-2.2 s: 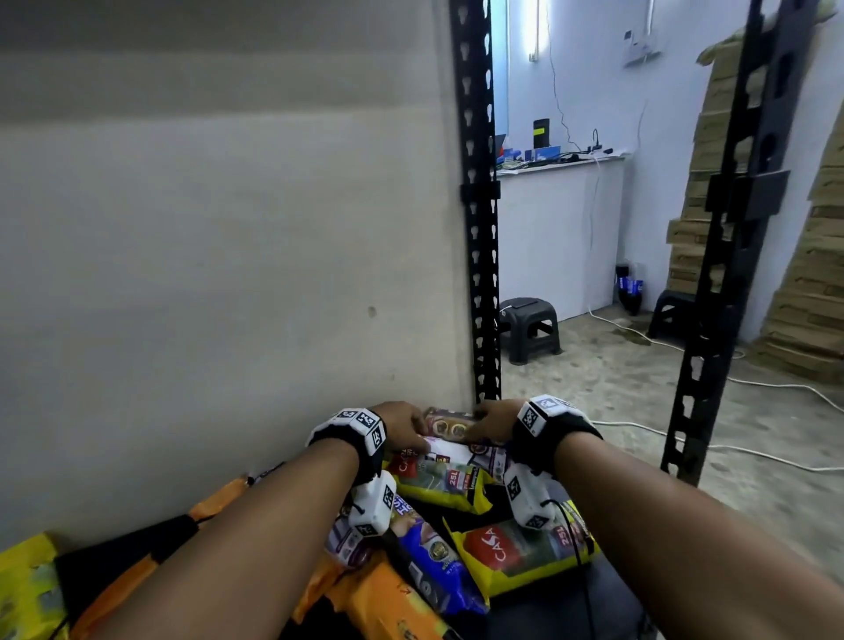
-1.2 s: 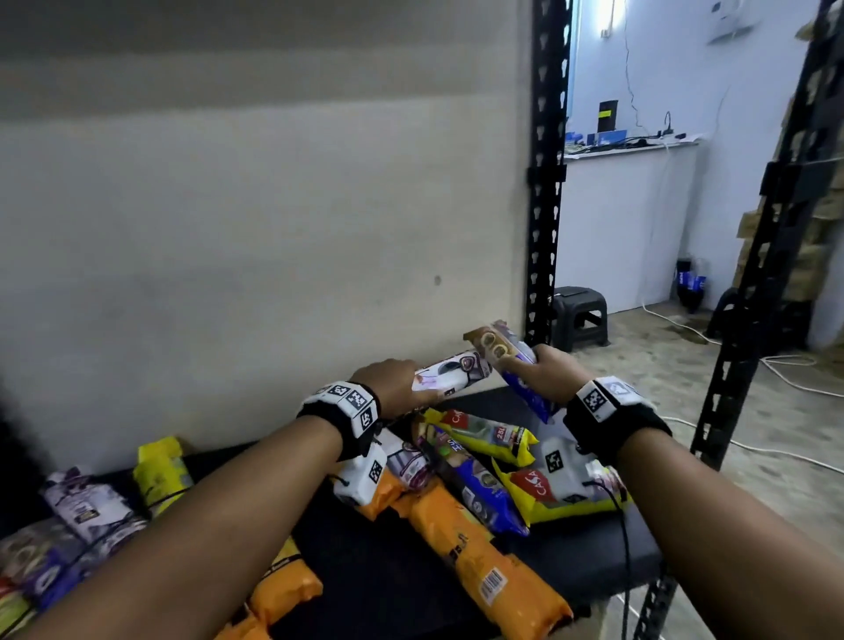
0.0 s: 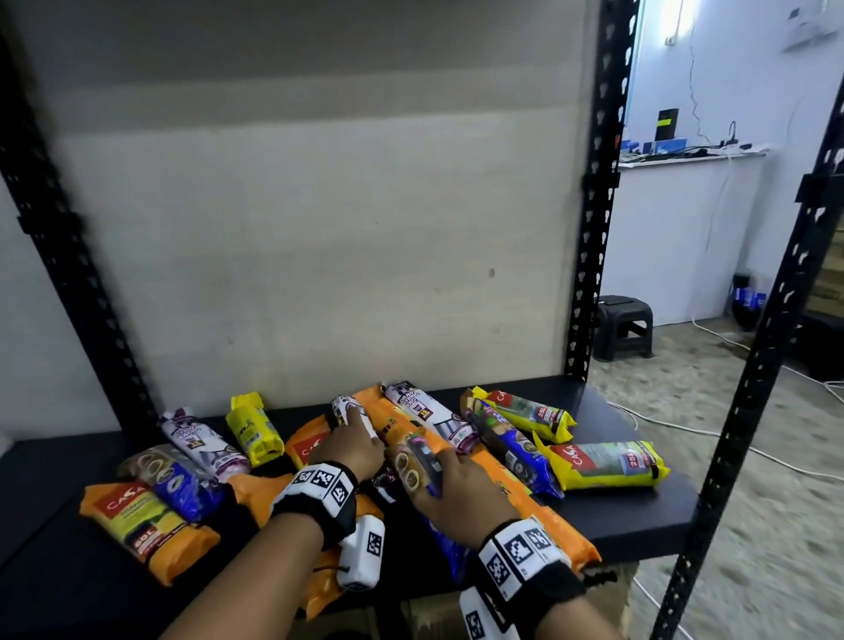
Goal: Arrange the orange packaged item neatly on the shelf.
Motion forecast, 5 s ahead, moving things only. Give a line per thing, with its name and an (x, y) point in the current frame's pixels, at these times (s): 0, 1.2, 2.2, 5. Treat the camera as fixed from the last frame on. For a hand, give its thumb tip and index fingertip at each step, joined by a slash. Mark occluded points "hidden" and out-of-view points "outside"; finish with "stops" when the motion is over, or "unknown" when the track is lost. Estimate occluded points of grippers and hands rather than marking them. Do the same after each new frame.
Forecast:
blue and brown bag roll pack: (429, 495) (485, 525) stops
blue and brown bag roll pack: (510, 446) (529, 460) (460, 388) (451, 391)
yellow CASA pack: (601, 462) (581, 464) (554, 424) (405, 555)
orange pack: (534, 512) (534, 512) (534, 512) (496, 485)
orange pack: (393, 420) (393, 420) (393, 420) (435, 443)
left hand: (375, 435)/(351, 407) (515, 415)/(480, 406) (476, 391)/(453, 357) (428, 421)/(410, 409)
right hand: (411, 489)/(434, 453) (589, 485)/(581, 432) (534, 426)/(560, 414) (498, 514)/(520, 484)

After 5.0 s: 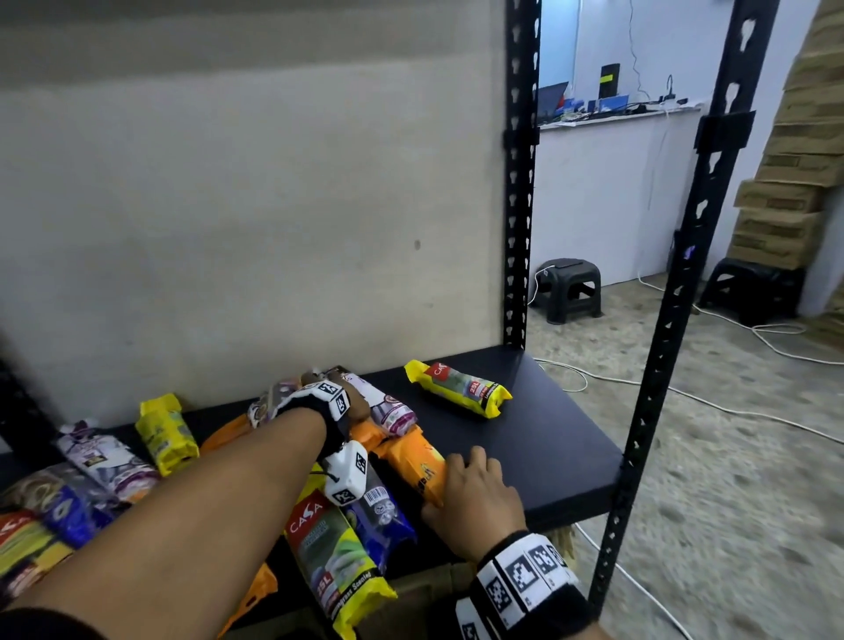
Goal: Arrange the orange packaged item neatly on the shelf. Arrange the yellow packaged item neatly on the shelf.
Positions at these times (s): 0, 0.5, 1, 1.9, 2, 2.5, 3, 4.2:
blue and brown bag roll pack: (287, 396) (307, 421) stops
yellow CASA pack: (459, 387) (459, 387) (459, 387) (459, 387) (459, 387) (459, 387) (459, 387) (423, 367)
orange pack: (422, 468) (441, 457) (514, 437) (543, 459) (540, 455) (527, 436) (524, 446) (504, 453)
orange pack: (364, 430) (362, 411) (358, 387) (491, 464) (492, 454) (490, 436) (494, 449) (494, 456)
white and purple bag roll pack: (377, 402) (377, 402) (377, 402) (377, 402) (377, 402) (377, 402) (377, 402) (367, 388)
right hand: (422, 499)/(448, 465) (432, 478)/(457, 448) (501, 437)/(526, 427) (534, 450)/(553, 448) (532, 446)/(548, 442) (523, 431)/(537, 439) (515, 418)/(538, 404) (443, 379)/(467, 380)

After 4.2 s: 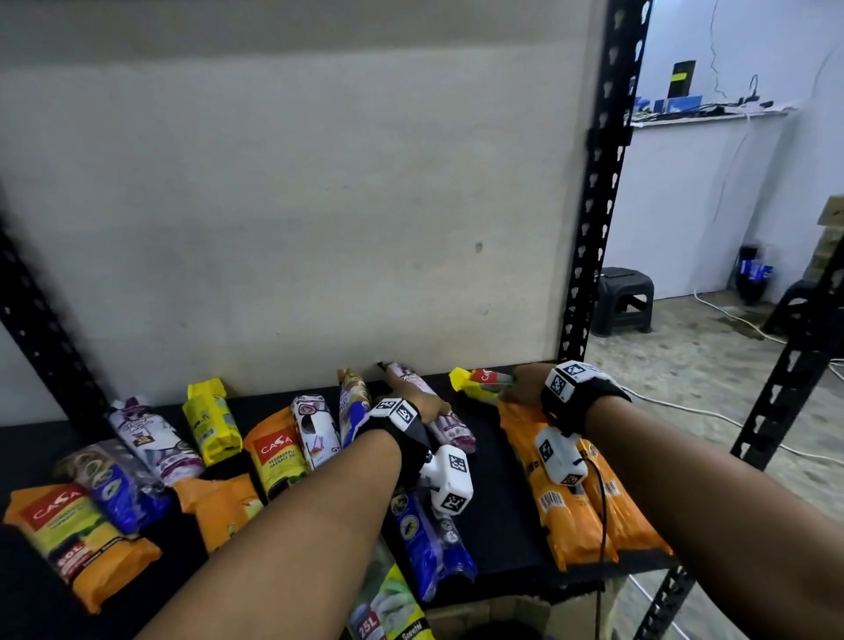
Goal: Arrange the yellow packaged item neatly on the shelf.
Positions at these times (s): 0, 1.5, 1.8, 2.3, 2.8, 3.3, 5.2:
yellow CASA pack: (386, 600) hidden hidden hidden hidden hidden outside
yellow CASA pack: (485, 384) (506, 405) (496, 413) (483, 418) (349, 432) (305, 443) (318, 450)
white and purple bag roll pack: (430, 406) (447, 483) (441, 491) (442, 491) (437, 482) stops
orange pack: (224, 508) (224, 508) (224, 508) (224, 508) (254, 567) (257, 565) (245, 554)
left hand: (445, 412)/(388, 382) (467, 483)/(452, 451) (466, 479)/(442, 457) (462, 476)/(447, 467) (278, 503)/(281, 497) (282, 517)/(278, 497) outside
right hand: (494, 393)/(519, 396) (506, 391)/(511, 390) (493, 397)/(501, 397) (482, 405)/(492, 404) (347, 426)/(379, 407) (301, 429)/(336, 398) outside

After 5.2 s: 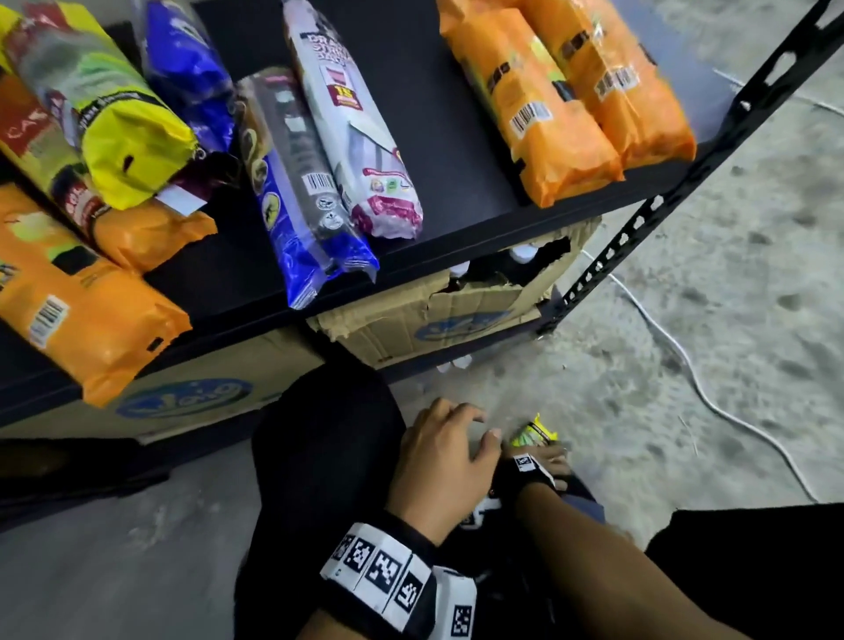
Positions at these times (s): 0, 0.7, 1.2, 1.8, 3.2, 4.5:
blue and brown bag roll pack: (298, 185) (298, 185) (298, 185) (298, 185) (280, 157) (258, 188)
yellow CASA pack: (535, 435) (521, 407) (489, 386) (464, 322) (417, 138) hidden
white and purple bag roll pack: (353, 119) (353, 119) (353, 119) (353, 119) (353, 119) (289, 76)
left hand: (493, 433)/(486, 422) (475, 409)/(462, 380) (441, 400)/(432, 407) (258, 260)/(261, 286) (331, 175)/(236, 125) (284, 169)/(272, 213)
right hand: (510, 438)/(548, 454) (488, 411)/(526, 421) (471, 350)/(488, 350) (379, 267)/(450, 151) (366, 54)/outside (302, 12)/(325, 76)

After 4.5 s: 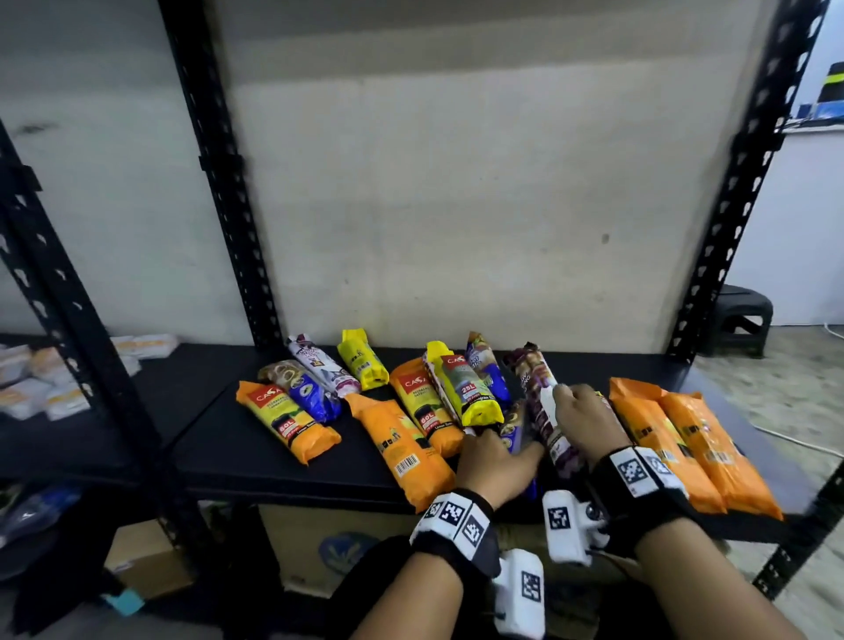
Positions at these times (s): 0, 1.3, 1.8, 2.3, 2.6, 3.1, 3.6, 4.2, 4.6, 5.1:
blue and brown bag roll pack: (516, 442) (377, 394) (346, 359) (343, 357) (341, 360) (338, 370) stops
yellow CASA pack: (463, 385) (463, 385) (463, 385) (463, 385) (463, 385) (456, 380) (449, 374) (462, 355) (459, 355) (471, 370)
white and purple bag roll pack: (546, 406) (524, 405) (532, 436) stops
orange pack: (401, 449) (401, 449) (401, 449) (401, 449) (401, 449) (398, 442) (395, 437) (404, 441) (404, 442) (382, 436)
left hand: (536, 440)/(513, 455) (393, 409)/(379, 391) (363, 371)/(338, 362) (355, 367)/(325, 350) (351, 365)/(325, 342) (415, 445)/(376, 425) (427, 446)/(374, 420) (432, 439)/(377, 418) (435, 443)/(378, 419) (412, 464)/(371, 453)
right hand: (558, 388)/(558, 409) (509, 430)/(532, 404) (454, 422)/(468, 411) (407, 446)/(425, 441) (443, 441)/(454, 439) (417, 394)/(470, 376) (431, 396)/(457, 370) (461, 369)/(477, 348) (456, 363)/(471, 345) (418, 416)/(429, 402)

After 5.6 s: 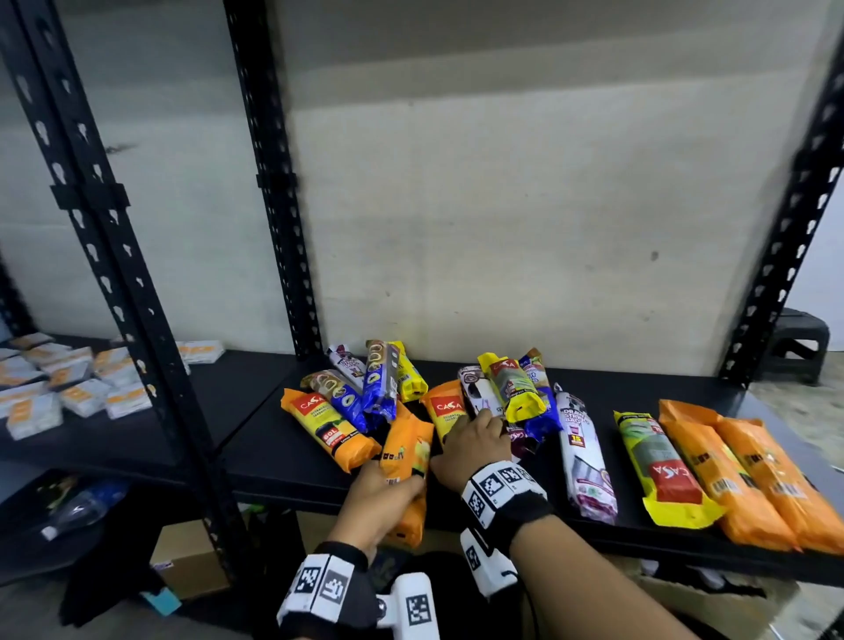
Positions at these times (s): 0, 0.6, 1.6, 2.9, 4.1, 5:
yellow CASA pack: (662, 467) (662, 467) (662, 467) (662, 467) (662, 467) (615, 457)
orange pack: (405, 465) (422, 470) (739, 460) (746, 466) (706, 465) (708, 461)
orange CASA pack: (450, 414) (473, 421) (820, 447) (803, 451) (762, 448) (774, 475)
left hand: (418, 484)/(411, 476) (426, 460)/(412, 449) (779, 467)/(762, 441) (751, 467)/(746, 432) (709, 458)/(701, 434) (592, 474)/(563, 467)
right hand: (436, 454)/(467, 425) (468, 435)/(488, 405) (837, 470)/(823, 451) (765, 452)/(777, 434) (722, 447)/(740, 439) (608, 449)/(644, 430)

